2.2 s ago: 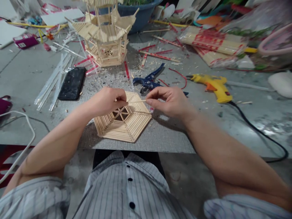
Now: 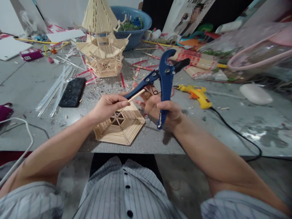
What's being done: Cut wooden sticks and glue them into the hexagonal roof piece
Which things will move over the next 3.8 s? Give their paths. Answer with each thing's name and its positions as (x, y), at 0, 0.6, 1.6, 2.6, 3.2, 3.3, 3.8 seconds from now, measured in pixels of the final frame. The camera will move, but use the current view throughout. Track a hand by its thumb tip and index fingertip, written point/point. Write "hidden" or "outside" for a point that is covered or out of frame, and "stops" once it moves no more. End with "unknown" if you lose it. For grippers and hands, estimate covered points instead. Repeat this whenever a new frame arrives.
blue pipe cutter: (164, 74) (161, 73) (133, 98) stops
wooden stick: (135, 96) (124, 84) (127, 89) (128, 89) (127, 88) stops
left hand: (131, 104)/(130, 107) (121, 91)/(119, 96) (122, 96)/(120, 99) (122, 97)/(120, 99) (125, 96)/(120, 100) stops
right hand: (151, 104)/(141, 105) (147, 94)/(155, 82) (140, 110)/(137, 94) (141, 109)/(139, 96) (140, 109)/(138, 98) (140, 108)/(138, 99) (140, 108)/(139, 101)

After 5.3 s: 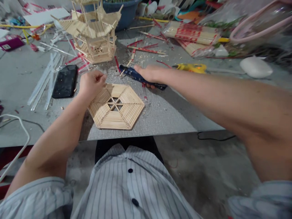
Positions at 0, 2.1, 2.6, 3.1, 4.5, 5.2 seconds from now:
blue pipe cutter: (138, 76) hidden (135, 72) (138, 71) (149, 60) (144, 67)
wooden stick: (106, 77) (123, 68) hidden hidden (107, 71) (109, 72)
left hand: (104, 77)/(104, 82) (123, 74)/(120, 73) (125, 74)/(122, 73) (116, 70)/(114, 73) (111, 74)/(106, 74) (113, 74)/(109, 81)

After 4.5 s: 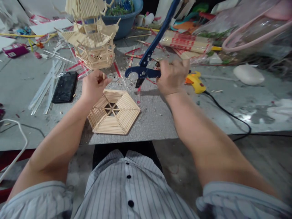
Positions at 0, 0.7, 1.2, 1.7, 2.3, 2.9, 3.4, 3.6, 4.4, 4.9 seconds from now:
blue pipe cutter: (145, 68) (140, 74) (155, 58) (163, 56) (155, 61) (140, 72) (139, 74) (137, 75) (136, 78) (141, 72)
wooden stick: (105, 78) (107, 79) (112, 79) (109, 72) (129, 93) (116, 104) hidden hidden hidden (118, 86)
left hand: (108, 81)/(104, 81) (110, 81)/(107, 88) (116, 81)/(115, 83) (114, 76)/(114, 81) (132, 94)/(129, 100) (115, 109)/(112, 107) (114, 117)/(113, 118) (114, 117)/(113, 118) (113, 117)/(112, 117) (119, 89)/(117, 92)
right hand: (152, 71)/(152, 71) (157, 71)/(153, 70) (142, 76)/(144, 79) (144, 84)/(143, 88) (150, 84)/(145, 74) (141, 90)/(137, 71) (141, 90)/(136, 74) (141, 91)/(136, 75) (140, 92)/(133, 76) (142, 88)/(139, 69)

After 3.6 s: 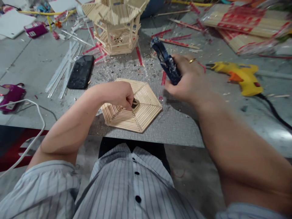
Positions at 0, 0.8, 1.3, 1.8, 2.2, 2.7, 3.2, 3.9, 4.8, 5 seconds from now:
blue pipe cutter: (166, 61) (163, 65) (173, 56) (152, 72) (152, 73) (150, 73) (150, 73) (150, 73) (145, 69) (145, 69)
wooden stick: hidden hidden (140, 73) (141, 68) (141, 68) (138, 68) (137, 68) (137, 69) (132, 66) (133, 66)
left hand: (128, 110)/(127, 111) (127, 109)/(127, 110) (140, 77)/(138, 81) (148, 71)/(137, 75) (144, 71)/(138, 77) (143, 71)/(137, 77) (141, 73)/(136, 80) (141, 72)/(136, 81) (133, 71)/(134, 77) (133, 71)/(134, 76)
right hand: (166, 83)/(164, 61) (165, 84)/(161, 62) (169, 79)/(170, 52) (159, 87)/(154, 63) (158, 87)/(154, 67) (158, 88)/(153, 71) (157, 88)/(153, 70) (157, 88)/(154, 72) (154, 83)/(155, 71) (154, 83)/(155, 71)

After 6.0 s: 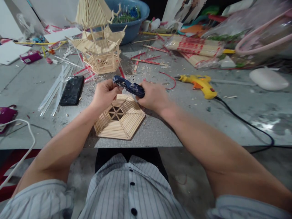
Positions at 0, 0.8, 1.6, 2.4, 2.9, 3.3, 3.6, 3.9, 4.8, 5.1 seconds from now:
right hand: (137, 96)/(137, 90) (140, 97)/(137, 82) (138, 98)/(138, 84) (139, 98)/(138, 89) (140, 99)/(138, 88) (140, 98)/(138, 91) (140, 98)/(139, 92) (140, 98)/(141, 92) (140, 98)/(138, 86) (140, 98)/(138, 87)

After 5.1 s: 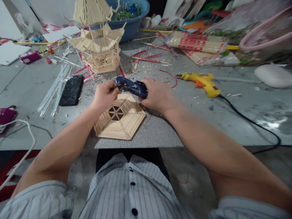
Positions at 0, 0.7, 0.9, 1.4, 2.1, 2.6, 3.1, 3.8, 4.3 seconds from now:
blue pipe cutter: (131, 86) (132, 87) (137, 79) (132, 85) (131, 87) stops
left hand: (117, 91)/(116, 94) (120, 90)/(119, 94) (125, 86)/(119, 91) (121, 88)/(115, 91) stops

